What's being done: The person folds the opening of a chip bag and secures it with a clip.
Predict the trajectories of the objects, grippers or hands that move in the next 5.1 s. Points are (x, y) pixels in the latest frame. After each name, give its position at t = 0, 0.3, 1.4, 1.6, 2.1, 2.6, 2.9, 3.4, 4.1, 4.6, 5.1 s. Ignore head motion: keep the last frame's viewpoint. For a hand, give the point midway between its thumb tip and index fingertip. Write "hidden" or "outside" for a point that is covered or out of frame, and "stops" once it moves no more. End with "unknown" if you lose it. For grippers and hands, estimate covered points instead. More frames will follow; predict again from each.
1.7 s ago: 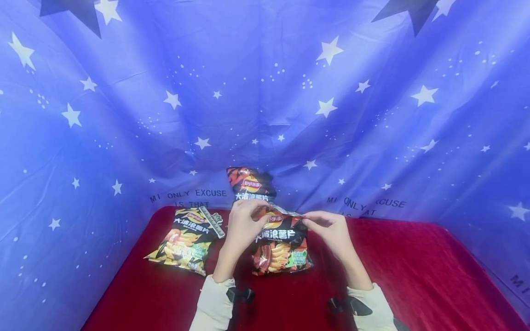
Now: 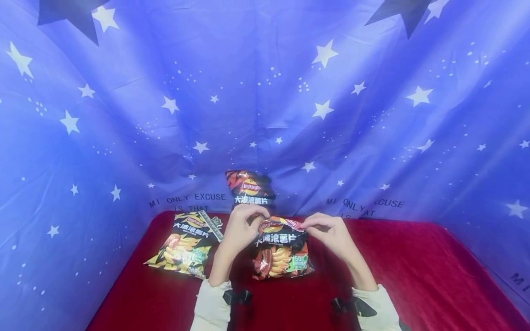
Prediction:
right hand: (310, 227) (311, 226) (310, 228) (309, 227) (307, 228) (305, 230) (306, 230) (306, 230) (307, 230) (313, 225) (351, 209)

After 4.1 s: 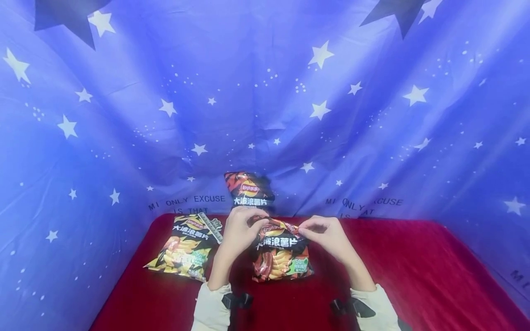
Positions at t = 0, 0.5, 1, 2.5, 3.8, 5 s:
black bag clip: hidden hidden (389, 326) hidden (349, 197) (309, 206)
right hand: (306, 230) (312, 225) (350, 209) unknown

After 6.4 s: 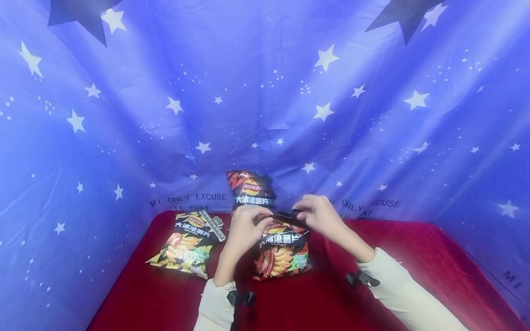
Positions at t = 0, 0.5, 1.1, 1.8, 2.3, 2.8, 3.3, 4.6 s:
red and black chip bag: (282, 248) (281, 248) (282, 248) (281, 249) (281, 247) (281, 245) (289, 223) (298, 216)
black bag clip: (291, 218) (289, 218) (289, 218) (289, 219) (290, 218) (289, 215) (303, 197) (307, 190)
left hand: (279, 217) (279, 217) (279, 217) (280, 217) (278, 214) (253, 220) (269, 207) (282, 197)
right hand: (303, 214) (300, 213) (298, 215) (299, 213) (309, 228) (310, 229) (323, 212) (329, 204)

